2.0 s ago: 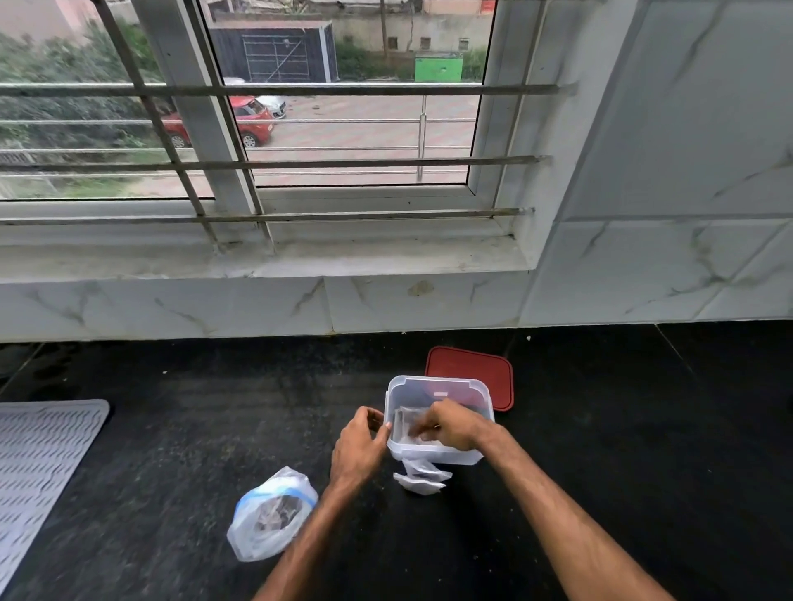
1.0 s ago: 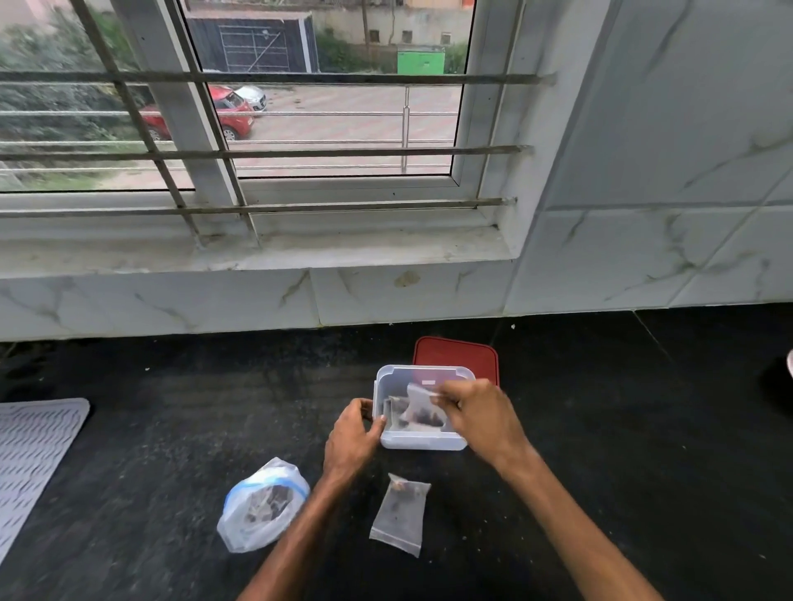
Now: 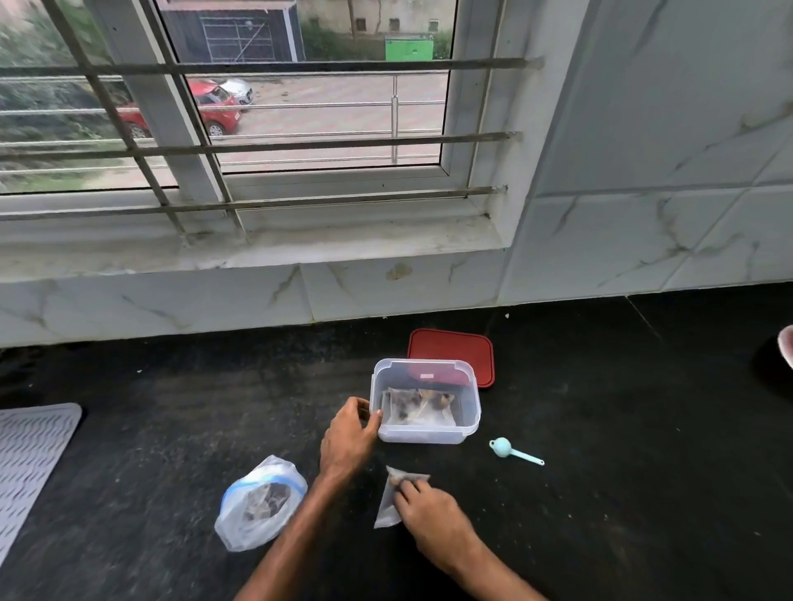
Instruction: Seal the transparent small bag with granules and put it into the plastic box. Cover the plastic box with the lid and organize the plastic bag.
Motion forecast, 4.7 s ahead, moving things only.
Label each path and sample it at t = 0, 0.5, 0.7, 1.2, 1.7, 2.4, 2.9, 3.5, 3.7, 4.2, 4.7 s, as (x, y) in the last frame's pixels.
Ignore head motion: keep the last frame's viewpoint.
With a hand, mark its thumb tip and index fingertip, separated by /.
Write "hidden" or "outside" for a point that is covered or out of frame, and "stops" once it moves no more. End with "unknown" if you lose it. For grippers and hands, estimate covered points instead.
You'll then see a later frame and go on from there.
clear plastic box: (425, 400) (420, 409) (424, 411) (433, 423) (445, 434) (452, 483) (451, 490) (454, 471) (455, 464) (458, 450) (456, 458)
red lid: (452, 352) (452, 352) (452, 352) (447, 354) (450, 347) (424, 439) (425, 450) (426, 443) (424, 444) (428, 418) (426, 419)
light blue measuring spoon: (512, 451) (512, 451) (512, 451) (512, 451) (512, 451) (512, 451) (512, 451) (512, 451) (512, 451) (512, 451) (464, 390)
small clear packet of granules: (396, 497) (429, 386) (414, 421) (423, 440) (423, 440) hidden hidden hidden hidden hidden hidden
left hand: (382, 409)/(374, 408) (382, 421)/(368, 422) (382, 428)/(369, 425) (377, 446)/(364, 445) (381, 449)/(364, 451) (374, 443)/(369, 431) (370, 456)/(368, 419) (415, 442)/(401, 402) (417, 439)/(402, 397) (418, 416)/(388, 380) (421, 416)/(389, 376)
right hand: (414, 523)/(399, 495) (446, 387)/(441, 387) (435, 424)/(441, 430) (449, 377)/(451, 347) (486, 378)/(478, 363) (425, 399)/(420, 396) (418, 417)/(415, 399) (422, 429)/(427, 394) (424, 429)/(427, 393) (483, 397)/(484, 378) (459, 388)/(470, 379)

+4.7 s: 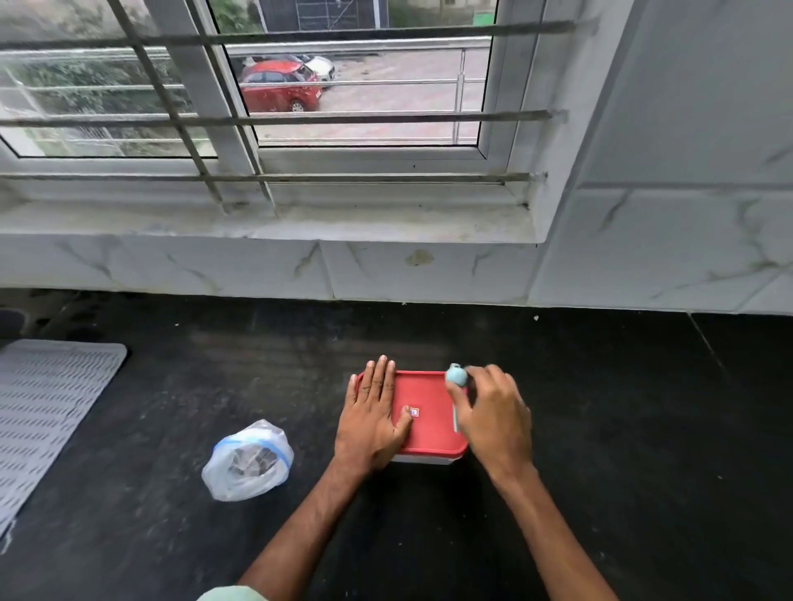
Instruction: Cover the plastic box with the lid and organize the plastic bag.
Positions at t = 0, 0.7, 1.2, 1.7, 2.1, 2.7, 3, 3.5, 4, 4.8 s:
clear plastic box: (421, 459) (145, 487) stops
light blue measuring spoon: (456, 390) (432, 405) stops
large zip bag with blue seal: (248, 461) (250, 463) (226, 446) (186, 454) (195, 455) (209, 439) (228, 401) (186, 404) (207, 408) (213, 421)
left hand: (410, 408)/(387, 363) (221, 482)/(220, 465) (185, 448)/(177, 450) (154, 432)/(128, 440) (148, 444)/(126, 451) (135, 446)/(116, 441) (109, 415)/(87, 414) (169, 436)/(148, 415) (168, 466)/(140, 437) (140, 491)/(160, 445)
right hand: (452, 387)/(466, 380) (273, 458)/(287, 442) (261, 453)/(258, 450) (159, 513)/(183, 487) (210, 422)/(200, 411) (281, 388)/(274, 389) (298, 383)/(296, 380) (260, 385)/(261, 391) (278, 343)/(265, 354) (266, 409)/(269, 417)

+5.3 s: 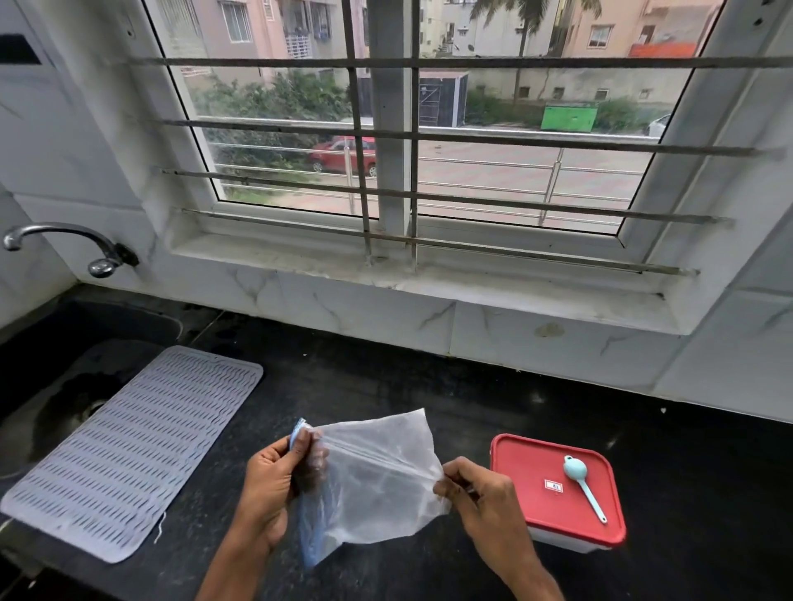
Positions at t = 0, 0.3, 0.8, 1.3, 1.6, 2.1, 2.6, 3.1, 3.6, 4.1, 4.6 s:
large zip bag with blue seal: (369, 483) (367, 463) (372, 467) (417, 444) (415, 443) (394, 432) (381, 515) (386, 498) (387, 478) stops
left hand: (308, 433)/(321, 440) (300, 417)/(312, 416) (307, 410)/(314, 403) (356, 485)/(347, 478) (322, 458)/(321, 442) (316, 399)/(340, 413) (389, 429)/(384, 428) (346, 446)/(313, 488) (329, 419)/(312, 409) (389, 484)/(377, 449) (404, 440)/(401, 408)
right hand: (432, 484)/(438, 488) (437, 499)/(436, 472) (408, 426)/(428, 434) (467, 401)/(458, 407) (476, 404)/(469, 411) (475, 431)/(467, 418) (386, 423)/(388, 401) (441, 401)/(444, 434) (444, 427)/(447, 438) (392, 470)/(406, 439) (402, 442)/(408, 408)

